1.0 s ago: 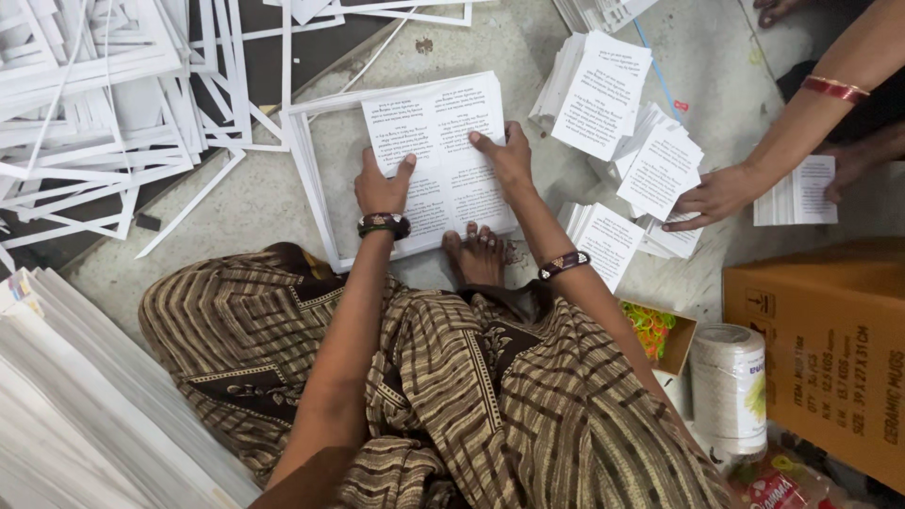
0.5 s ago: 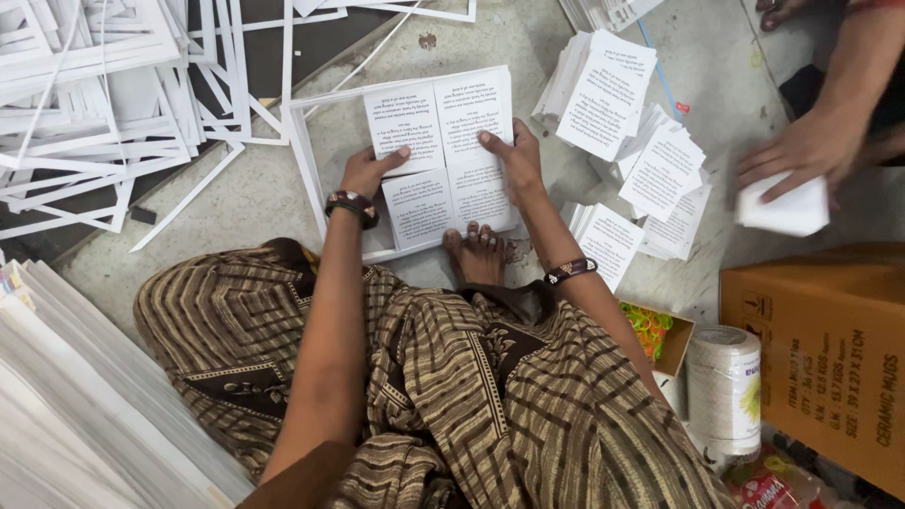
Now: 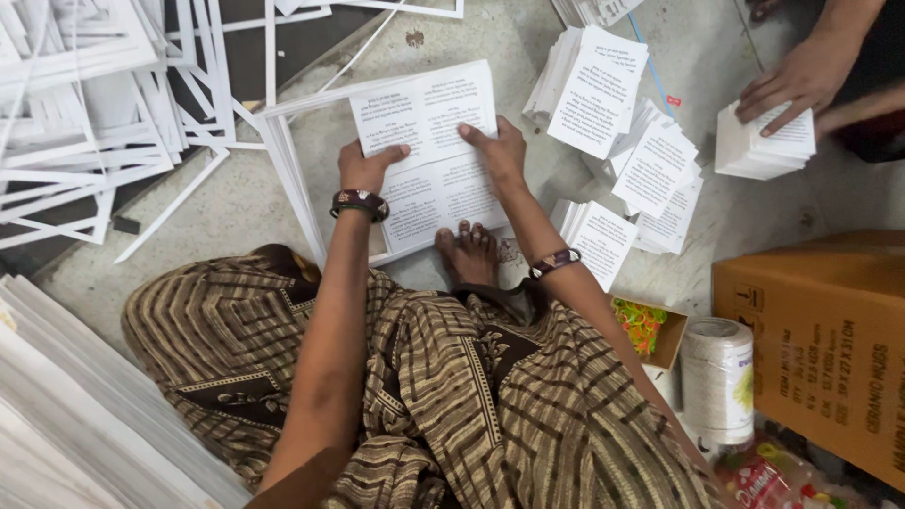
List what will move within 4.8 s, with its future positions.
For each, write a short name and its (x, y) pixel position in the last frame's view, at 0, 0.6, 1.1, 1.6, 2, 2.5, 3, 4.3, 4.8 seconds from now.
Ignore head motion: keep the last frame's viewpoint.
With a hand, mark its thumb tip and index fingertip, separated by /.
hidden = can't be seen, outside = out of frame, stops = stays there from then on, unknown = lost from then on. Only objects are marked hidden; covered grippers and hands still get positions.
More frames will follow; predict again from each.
stack of printed cards: (387, 122) (350, 117) (365, 128) (383, 136) (336, 124) (359, 142) (353, 152) (459, 178) (459, 178)
white paper trim frame: (290, 181) (290, 181) (290, 181) (289, 183) (260, 193) stops
blank white card: hidden (398, 134) (395, 131) (391, 128) (388, 126) (414, 135) (449, 156) hidden hidden
left hand: (403, 153)/(394, 141) (356, 130)/(349, 116) (371, 143)/(351, 129) (384, 157)/(365, 137) (344, 138)/(327, 114) (357, 152)/(356, 139) (354, 164)/(346, 150) (407, 193)/(373, 181) (400, 197)/(385, 190)
right hand: (461, 128)/(471, 123) (451, 125)/(469, 122) (442, 128)/(482, 88) (373, 44)/(381, 18) (426, 103)/(423, 89) (432, 120)/(419, 125) (479, 149)/(478, 139) (468, 168)/(468, 153) (470, 154)/(468, 156)

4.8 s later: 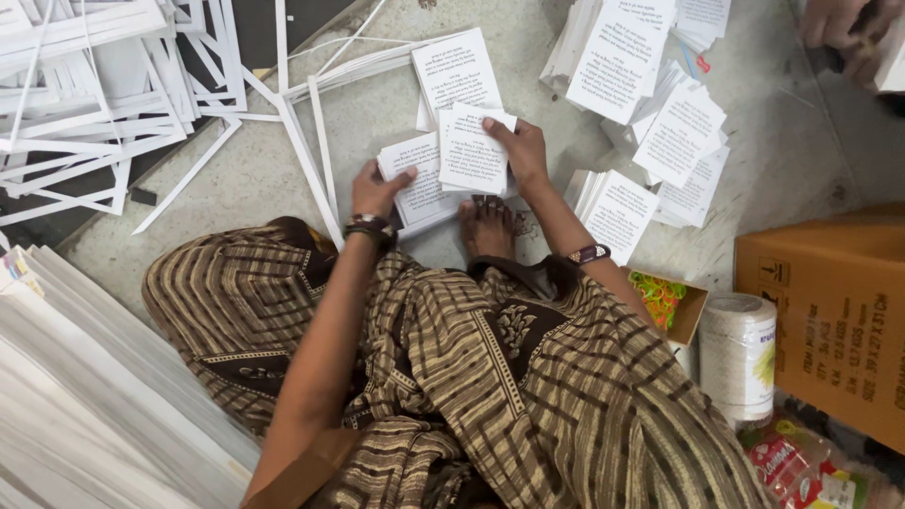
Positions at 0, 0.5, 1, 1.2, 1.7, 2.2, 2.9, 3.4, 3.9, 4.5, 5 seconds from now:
stack of printed cards: (475, 148) (486, 146) (413, 170) (399, 156) (387, 150) (740, 185) (717, 177) stops
stack of printed cards: (417, 181) (339, 143) hidden hidden hidden hidden hidden hidden hidden hidden hidden
long stack of printed double cards: (462, 99) (462, 99) (462, 99) (462, 99) (462, 99) (462, 99) (462, 99) (464, 118) (463, 121) (465, 127) (472, 138)
white paper trim frame: (310, 163) (310, 163) (310, 163) (310, 163) (310, 163) (310, 163) (310, 163) (310, 163) (310, 163) (310, 163) (269, 175)
left hand: (415, 169)/(399, 162) (350, 156)/(328, 143) (383, 166)/(388, 147) (400, 190)/(371, 141) (397, 176)/(333, 117) (386, 175)/(352, 130) (393, 162)/(385, 147) (432, 128)/(414, 117) (441, 140)/(422, 110) (469, 126)/(459, 113) (479, 149)/(468, 135)
right hand: (487, 124)/(485, 126) (503, 112)/(496, 117) (418, 149)/(433, 110) (414, 176)/(428, 105) (400, 175)/(411, 114) (733, 208)/(754, 178) (460, 215)/(462, 197) (477, 108)/(500, 82) (484, 83)/(487, 105) (497, 78)/(494, 83) (408, 90)/(419, 79)

